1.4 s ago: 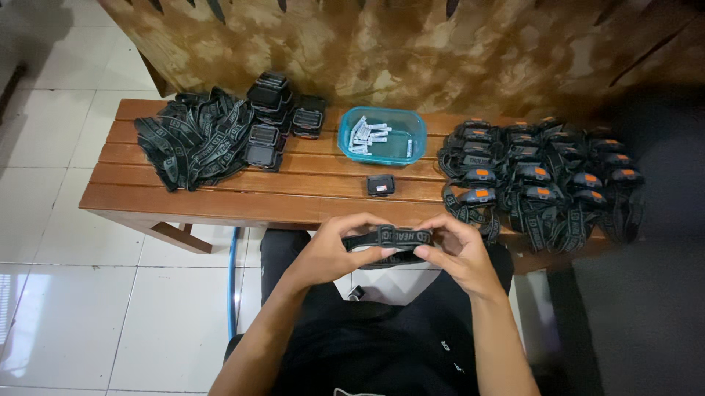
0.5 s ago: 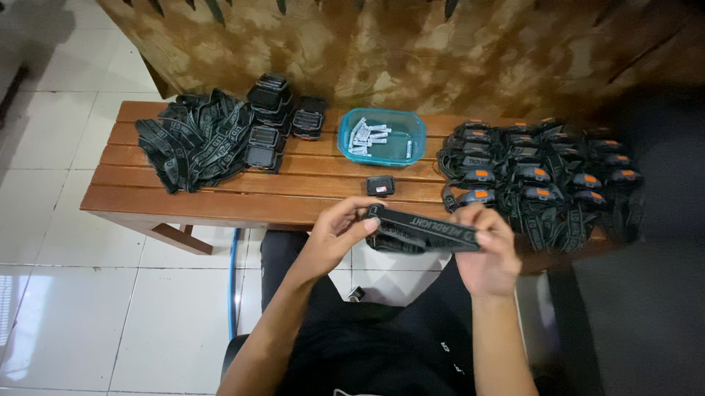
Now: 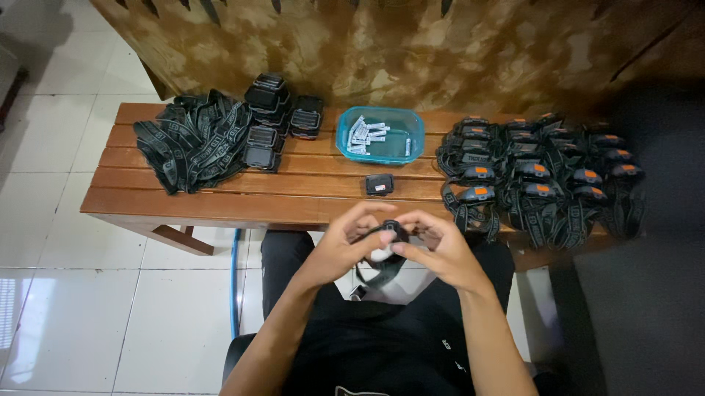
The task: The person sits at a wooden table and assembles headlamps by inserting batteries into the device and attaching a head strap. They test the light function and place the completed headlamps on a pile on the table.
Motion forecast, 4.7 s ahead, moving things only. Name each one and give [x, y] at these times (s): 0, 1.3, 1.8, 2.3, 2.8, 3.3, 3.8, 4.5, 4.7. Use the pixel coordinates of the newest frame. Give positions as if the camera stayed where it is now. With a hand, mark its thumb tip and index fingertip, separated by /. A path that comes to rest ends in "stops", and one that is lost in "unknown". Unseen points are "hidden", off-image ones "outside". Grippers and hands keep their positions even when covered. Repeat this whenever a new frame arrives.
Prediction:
black printed head strap: [386, 244] [387, 236] [382, 228] [383, 183] [388, 186] [389, 189] [394, 189] [387, 228] [387, 228]
left hand: [389, 235]/[394, 205] [370, 250]/[379, 222] [361, 232]/[369, 216] [368, 186]/[366, 176] [375, 176]/[377, 172] [378, 178]/[382, 175] [374, 176]/[379, 175] [388, 197]/[375, 173] [377, 182]/[376, 171]
right hand: [391, 249]/[390, 223] [400, 248]/[406, 225] [397, 232]/[396, 224] [392, 183]/[395, 172] [389, 190]/[392, 178] [395, 191]/[391, 175] [403, 188]/[402, 184] [390, 195]/[392, 191] [389, 197]/[393, 192]

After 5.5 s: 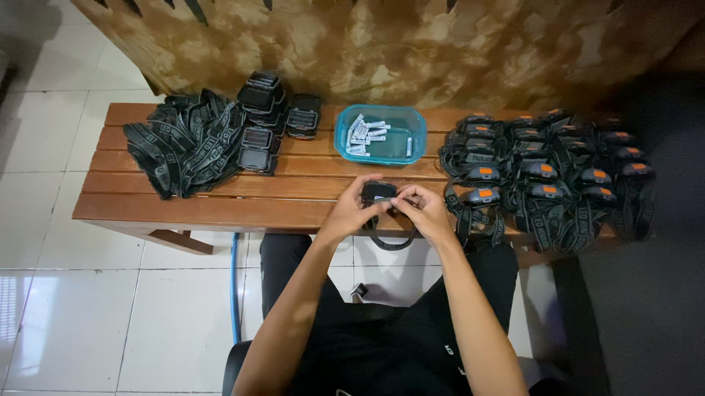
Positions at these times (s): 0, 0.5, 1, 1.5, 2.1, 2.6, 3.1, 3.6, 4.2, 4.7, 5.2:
black printed head strap: [390, 240] [390, 237] [384, 232] [380, 228] [382, 231] [381, 207] [379, 213] [381, 208] [382, 215] [382, 194] [378, 191]
black headlamp with orange button: [379, 192] [378, 192] [381, 195] [388, 197] [387, 196] [393, 195] [402, 198] [399, 204] [410, 199] [417, 189] [421, 183]
left hand: [387, 204]/[381, 175] [384, 203]/[377, 174] [381, 195]/[380, 179] [378, 187]/[386, 182] [383, 198]/[380, 170] [378, 198]/[377, 179] [385, 201]/[384, 189] [377, 194]/[377, 185] [380, 197]/[378, 183] [374, 194]/[368, 176] [355, 192]/[349, 176]
right hand: [394, 201]/[397, 198] [396, 203]/[397, 199] [397, 197]/[397, 192] [403, 191]/[403, 190] [388, 196]/[389, 181] [397, 196]/[395, 178] [401, 197]/[397, 177] [393, 199]/[390, 190] [405, 193]/[400, 178] [420, 189]/[420, 166] [420, 185]/[430, 162]

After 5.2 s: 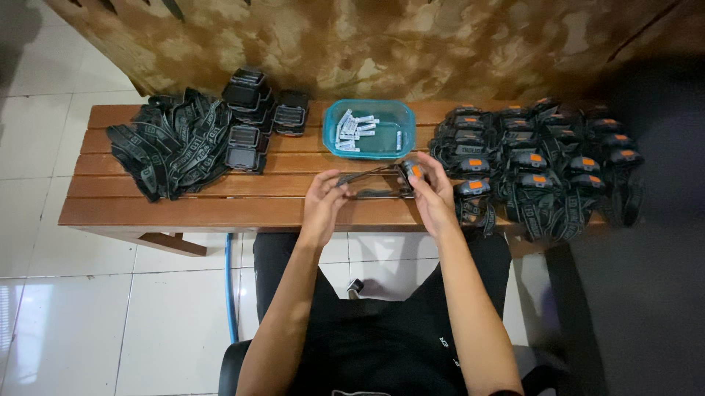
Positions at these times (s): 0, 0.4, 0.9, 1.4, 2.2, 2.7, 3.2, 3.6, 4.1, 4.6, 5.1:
black printed head strap: [369, 185] [368, 187] [408, 197] [418, 203] [414, 213] [392, 199] [393, 224] [379, 223] [362, 206] [369, 210] [384, 213]
black headlamp with orange button: [412, 176] [408, 177] [425, 186] [441, 187] [448, 183] [476, 182] [453, 202] [415, 204] [380, 211] [387, 227] [419, 238]
left hand: [346, 187]/[339, 171] [344, 186]/[335, 173] [406, 233]/[405, 214] [411, 239]/[409, 229] [411, 259]/[413, 251] [381, 240]/[372, 221] [387, 253]/[385, 243] [374, 230]/[380, 218] [359, 176]/[364, 159] [374, 234]/[363, 203] [366, 200]/[365, 205]
right hand: [410, 178]/[420, 154] [406, 179]/[410, 158] [425, 191]/[417, 165] [444, 193]/[436, 163] [442, 187]/[453, 170] [491, 188]/[490, 171] [475, 190]/[469, 196] [418, 177]/[407, 188] [393, 182]/[392, 168] [388, 215]/[386, 185] [409, 221]/[409, 179]

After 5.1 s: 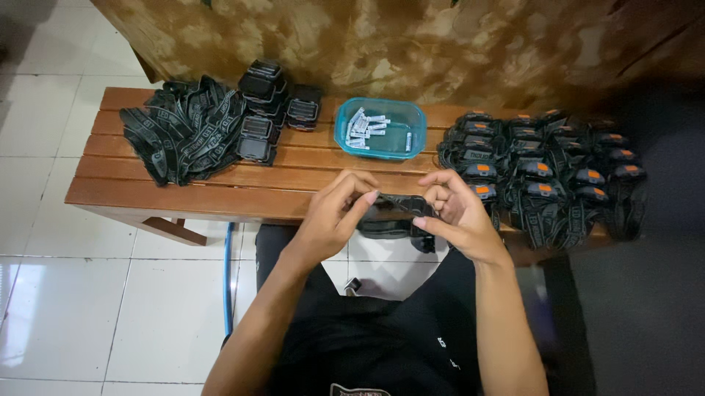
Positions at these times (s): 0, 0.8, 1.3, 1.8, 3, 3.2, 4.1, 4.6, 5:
black printed head strap: [392, 211] [413, 208] [417, 207] [413, 199] [424, 214] [402, 210] [402, 213] [398, 219] [404, 223]
black headlamp with orange button: [424, 239] [455, 237] [423, 234] [429, 251] [400, 258] [398, 255] [391, 258] [385, 260] [387, 275]
left hand: [376, 197]/[375, 202] [385, 208]/[386, 185] [396, 223]/[400, 218] [388, 194]/[397, 178] [404, 235]/[395, 216] [381, 200]/[375, 192] [379, 203]/[380, 201] [359, 206]/[379, 191] [366, 211]/[382, 202]
right hand: [415, 221]/[419, 180] [449, 205]/[447, 180] [463, 198]/[448, 211] [422, 224]/[421, 212] [448, 217]/[432, 213] [429, 242]/[423, 234] [444, 269]/[425, 215] [448, 245]/[425, 217] [458, 230]/[422, 212]

